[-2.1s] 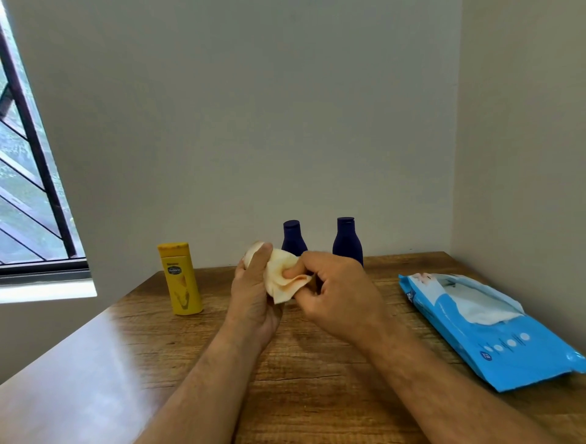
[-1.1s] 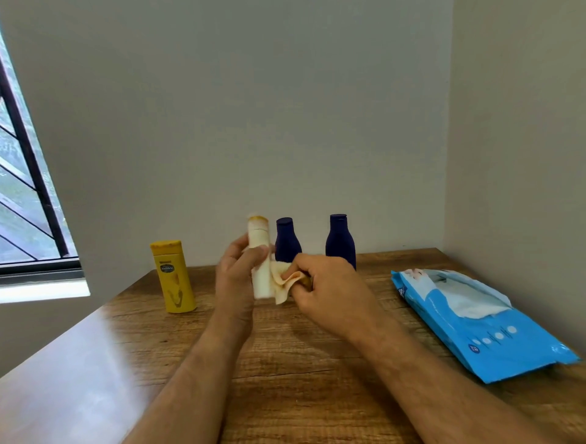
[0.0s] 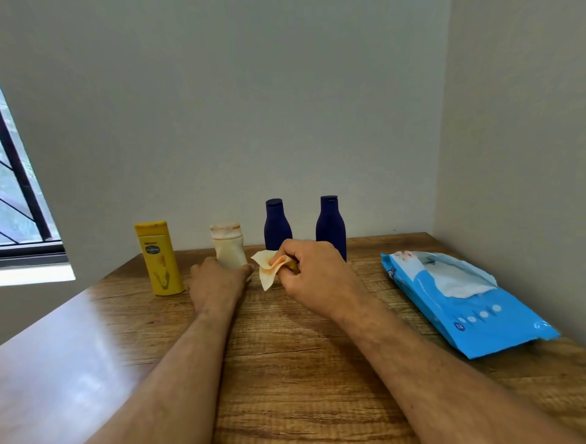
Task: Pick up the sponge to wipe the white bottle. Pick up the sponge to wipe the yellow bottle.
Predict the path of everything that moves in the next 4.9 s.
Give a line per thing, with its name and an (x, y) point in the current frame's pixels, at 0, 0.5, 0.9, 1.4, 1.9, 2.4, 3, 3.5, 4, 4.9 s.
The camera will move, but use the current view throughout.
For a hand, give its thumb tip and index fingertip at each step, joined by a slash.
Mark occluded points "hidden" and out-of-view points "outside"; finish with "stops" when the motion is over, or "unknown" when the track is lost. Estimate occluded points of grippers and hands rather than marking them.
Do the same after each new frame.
white bottle: (230, 253) (216, 244) stops
yellow lotion bottle: (160, 259) (160, 259) (157, 252) (150, 242) (242, 235) (281, 255) (263, 244) (269, 248) (280, 263) (264, 243)
stained cleaning wipe: (270, 266) (268, 271) (269, 270) (270, 269) (286, 232) (298, 224) (271, 271) (264, 268) (284, 241) (259, 280)
left hand: (251, 261)/(219, 265) (241, 252)/(201, 249) (182, 258)/(137, 246) (176, 235)/(138, 240) (275, 239)/(256, 228) (306, 271)/(294, 238) (244, 226)/(276, 229) (257, 230)/(281, 234) (270, 239)/(291, 233) (250, 229)/(270, 225)
right hand: (274, 265)/(272, 262) (271, 269)/(266, 266) (274, 269)/(268, 266) (275, 267)/(269, 265) (291, 235)/(285, 222) (304, 224)/(300, 211) (273, 268)/(268, 269) (263, 268)/(263, 269) (282, 242)/(281, 240) (255, 280)/(251, 277)

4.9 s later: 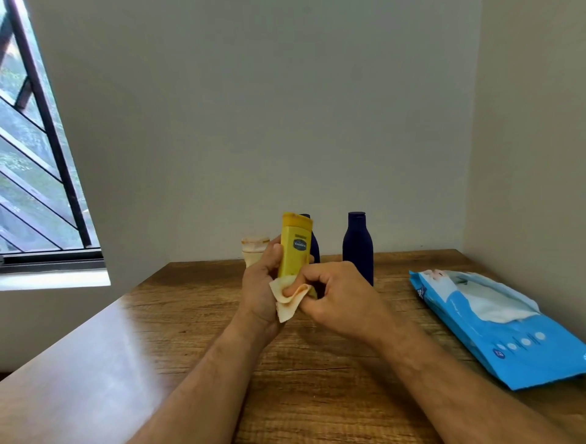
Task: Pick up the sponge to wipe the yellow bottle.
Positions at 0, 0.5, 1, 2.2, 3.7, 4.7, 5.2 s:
yellow lotion bottle: (294, 258) (300, 265) (310, 273) (312, 268) (310, 269) (305, 269) (311, 275)
stained cleaning wipe: (289, 296) (302, 282) (331, 239) (343, 238) (324, 238) (324, 247) (325, 240)
left hand: (281, 245)/(298, 241) (281, 248)/(306, 249) (319, 259)/(329, 240) (320, 281)/(326, 240) (322, 280)/(325, 244) (308, 273)/(300, 231) (317, 254)/(328, 248)
right hand: (286, 296)/(282, 292) (301, 280)/(298, 278) (329, 238)/(327, 239) (333, 235)/(329, 230) (325, 240)/(325, 224) (323, 236)/(321, 229) (328, 237)/(323, 230)

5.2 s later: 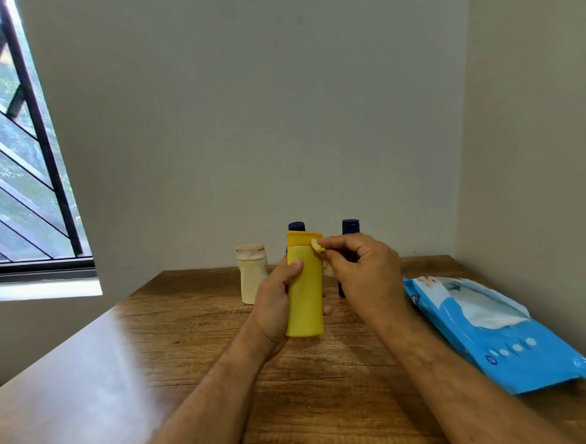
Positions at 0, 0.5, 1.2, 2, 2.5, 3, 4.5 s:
yellow lotion bottle: (305, 284) (296, 263) (296, 274) (300, 275) (294, 274) (295, 274) (303, 298)
stained cleaning wipe: (319, 248) (329, 244) (305, 255) (316, 270) (310, 269) (318, 276) (324, 267)
left hand: (312, 263)/(322, 257) (305, 286)/(304, 250) (304, 284)/(302, 252) (298, 295)/(302, 260) (299, 291)/(300, 259) (296, 288)/(300, 257) (329, 291)/(321, 259)
right hand: (322, 246)/(317, 239) (334, 232)/(334, 224) (306, 257)/(302, 245) (310, 259)/(307, 255) (305, 257)/(305, 255) (308, 261)/(307, 260) (322, 247)/(321, 249)

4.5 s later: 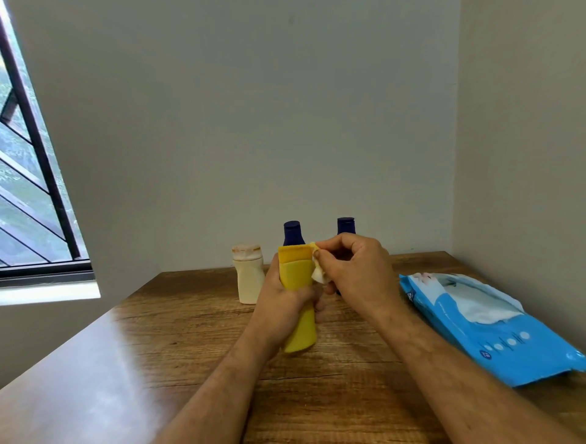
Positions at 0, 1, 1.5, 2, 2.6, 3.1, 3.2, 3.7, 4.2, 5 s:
yellow lotion bottle: (299, 297) (292, 271) (296, 277) (291, 279) (286, 272) (270, 267) (277, 268) (270, 272) (292, 282) (291, 289)
stained cleaning wipe: (319, 265) (307, 259) (311, 252) (307, 258) (293, 275) (291, 286) (293, 278) (291, 295) (300, 265) (289, 288)
left hand: (324, 289)/(316, 258) (310, 282)/(280, 254) (304, 259)/(307, 251) (285, 255)/(308, 251) (283, 252)/(294, 243) (257, 245)/(268, 239) (266, 245)/(263, 229) (266, 241)/(255, 225) (269, 244)/(308, 259) (276, 246)/(315, 268)
right hand: (316, 246)/(316, 248) (309, 261)/(305, 258) (312, 249)/(310, 246) (309, 245)/(305, 240) (293, 272)/(291, 271) (289, 283)/(283, 281) (292, 275)/(287, 273) (287, 290)/(283, 292) (298, 262)/(297, 261) (283, 289)/(282, 289)

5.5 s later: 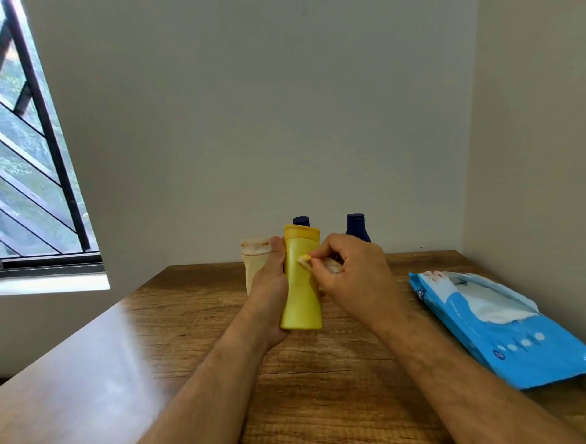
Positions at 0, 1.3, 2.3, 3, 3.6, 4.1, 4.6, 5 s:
yellow lotion bottle: (301, 277) (294, 282) (265, 257) (259, 249) (259, 246) (249, 246) (260, 245) (261, 246)
stained cleaning wipe: (310, 262) (305, 263) (305, 259) (306, 257) (308, 275) (293, 291) (315, 255) (314, 255)
left hand: (281, 235)/(318, 255) (278, 228)/(321, 248) (256, 228)/(272, 239) (257, 224)/(268, 232) (265, 227)/(270, 230) (255, 226)/(260, 228) (267, 227)/(270, 227) (269, 229)/(272, 226)
right hand: (306, 257)/(311, 258) (303, 260)/(302, 262) (303, 257)/(301, 254) (306, 247)/(307, 245) (304, 261)/(301, 257) (286, 277)/(285, 277) (314, 238)/(313, 238) (311, 241)/(310, 240)

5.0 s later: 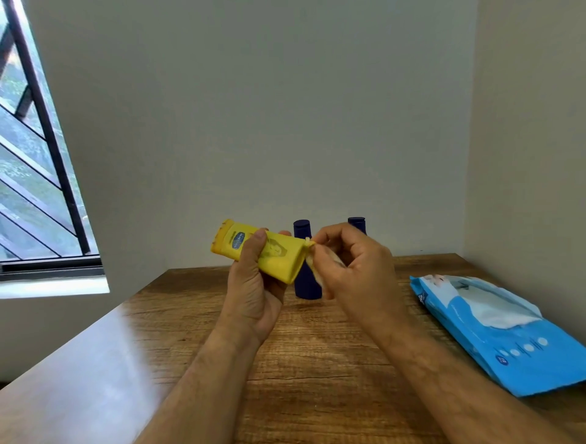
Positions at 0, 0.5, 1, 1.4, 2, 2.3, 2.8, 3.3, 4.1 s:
yellow lotion bottle: (262, 250) (279, 251) (296, 267) (305, 283) (299, 267) (285, 244) (208, 263) (213, 268) (211, 268)
stained cleaning wipe: (315, 259) (330, 269) (317, 282) (334, 244) (344, 238) (328, 255) (322, 264) (318, 268) (316, 271)
left hand: (270, 233)/(273, 230) (276, 234)/(292, 233) (295, 252)/(320, 246) (306, 248)/(340, 271) (296, 243)/(317, 253) (303, 244)/(283, 224) (228, 253)/(192, 247) (234, 275)/(200, 267) (233, 286)/(189, 279)
right hand: (312, 245)/(311, 244) (318, 252)/(316, 254) (308, 260)/(310, 263) (328, 238)/(329, 237) (338, 228)/(339, 230) (324, 249)/(324, 247) (315, 260)/(316, 255) (312, 264)/(311, 260) (309, 267)/(308, 263)

